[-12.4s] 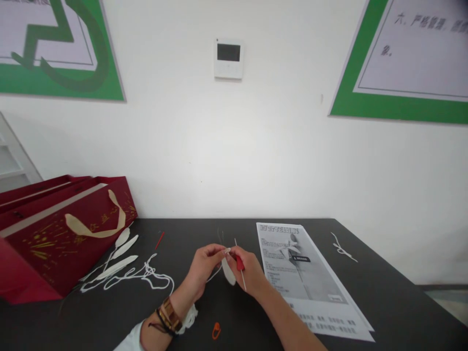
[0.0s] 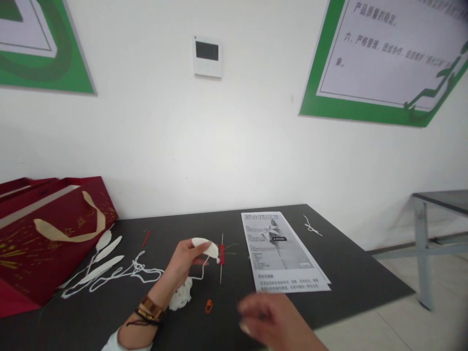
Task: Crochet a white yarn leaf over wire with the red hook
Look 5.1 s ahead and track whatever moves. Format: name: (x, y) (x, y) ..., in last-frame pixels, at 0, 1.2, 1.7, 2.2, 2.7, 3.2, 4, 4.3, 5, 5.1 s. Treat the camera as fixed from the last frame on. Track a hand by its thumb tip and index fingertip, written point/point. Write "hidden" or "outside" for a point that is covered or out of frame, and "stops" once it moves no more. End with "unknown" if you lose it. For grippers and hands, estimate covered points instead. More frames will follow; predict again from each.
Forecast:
white crocheted leaf on wire: (205, 247) (200, 254) (195, 249) (193, 235) (197, 233) (194, 233) (192, 239) (172, 230) (204, 236) (204, 236)
green thread snips: hidden hidden hidden (330, 309) (239, 232) (235, 230) (210, 238) (229, 220) (225, 229) (224, 230)
small bundle of white yarn: (181, 294) (181, 294) (181, 294) (181, 294) (181, 294) (181, 294) (181, 294) (219, 236) (210, 256) (210, 256)
left hand: (212, 245)/(213, 249) (205, 250)/(205, 248) (206, 251)/(206, 247) (200, 230)/(203, 232) (199, 229)/(201, 224) (200, 232)/(203, 219) (206, 229)/(208, 226) (185, 220)/(185, 215) (219, 236)/(216, 239) (218, 236)/(212, 243)

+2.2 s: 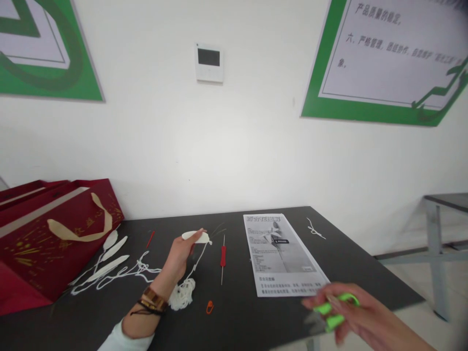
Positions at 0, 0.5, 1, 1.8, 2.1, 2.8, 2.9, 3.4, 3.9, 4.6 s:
white crocheted leaf on wire: (195, 236) (199, 234) (196, 235) (194, 240) (174, 231) (206, 238) (205, 237) (194, 243) (197, 243) (201, 241)
green thread snips: (331, 314) (240, 233) (236, 231) (211, 240) (230, 222) (227, 230) (225, 231) (224, 239) (214, 245) (220, 241)
small bundle of white yarn: (182, 293) (182, 293) (182, 293) (182, 293) (220, 238) (212, 257) (212, 257) (208, 244) (210, 242) (212, 239)
left hand: (202, 232)/(205, 233) (201, 231)/(203, 226) (202, 234)/(205, 220) (207, 230)/(210, 228) (187, 222)/(187, 217) (220, 238)/(217, 241) (219, 238)/(213, 244) (207, 226)/(206, 232) (208, 228)/(205, 231) (212, 230)/(210, 236)
right hand: (319, 287)/(305, 286) (239, 228)/(240, 229) (235, 230)/(233, 226) (201, 250)/(205, 250) (220, 230)/(222, 232) (215, 240)/(217, 242) (215, 240)/(217, 243) (227, 225)/(217, 237) (216, 236)/(209, 248) (220, 231)/(215, 242)

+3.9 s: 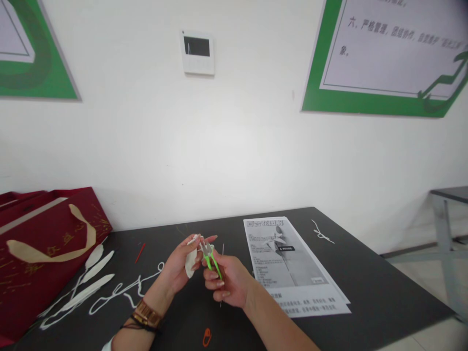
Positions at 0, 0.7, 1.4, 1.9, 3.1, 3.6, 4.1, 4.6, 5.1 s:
white crocheted leaf on wire: (191, 258) (195, 256) (197, 250) (201, 248) (128, 222) (203, 254) (207, 266) (201, 285) (212, 250)
green thread snips: (211, 259) (218, 254) (219, 253) (219, 253) (182, 257) (183, 258) (185, 260) stops
small bundle of white yarn: (206, 255) (208, 252) (206, 259) (208, 256) (138, 242) stops
left hand: (203, 240)/(200, 243) (208, 242)/(206, 248) (209, 240)/(206, 251) (210, 243)/(206, 254) (146, 201)/(149, 206) (217, 234)/(219, 242) (219, 256)/(226, 257) (223, 276)/(228, 268) (215, 234)/(217, 230)
right hand: (213, 248)/(204, 265) (217, 243)/(211, 256) (221, 240)/(213, 254) (221, 240)/(216, 254) (184, 263)/(185, 257) unknown

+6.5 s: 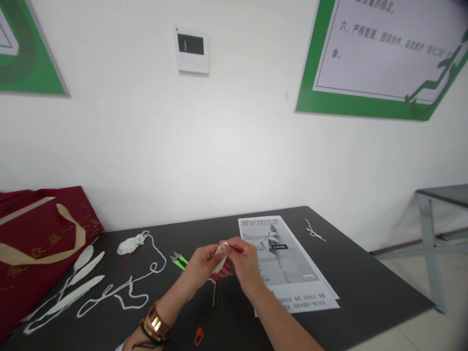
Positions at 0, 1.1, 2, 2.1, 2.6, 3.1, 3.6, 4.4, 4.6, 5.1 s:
white crocheted leaf on wire: (220, 258) (229, 249) (225, 248) (224, 248) (219, 254) (216, 250) (211, 253) (212, 253) (212, 254) (210, 257)
left hand: (229, 250)/(229, 258) (236, 252)/(234, 263) (229, 253)/(229, 262) (229, 254)/(229, 263) (220, 247)/(221, 242) (218, 240)/(220, 247) (214, 235)/(216, 242) (211, 237)/(214, 239) (208, 236)/(212, 237) (209, 236)/(207, 241)
right hand: (224, 245)/(221, 246) (229, 239)/(227, 240) (224, 244)/(224, 248) (224, 244)/(224, 248) (218, 248)/(218, 253) (208, 259)/(210, 264) (203, 267)/(205, 273) (207, 270)/(208, 275) (207, 270)/(208, 276) (205, 274)/(206, 279)

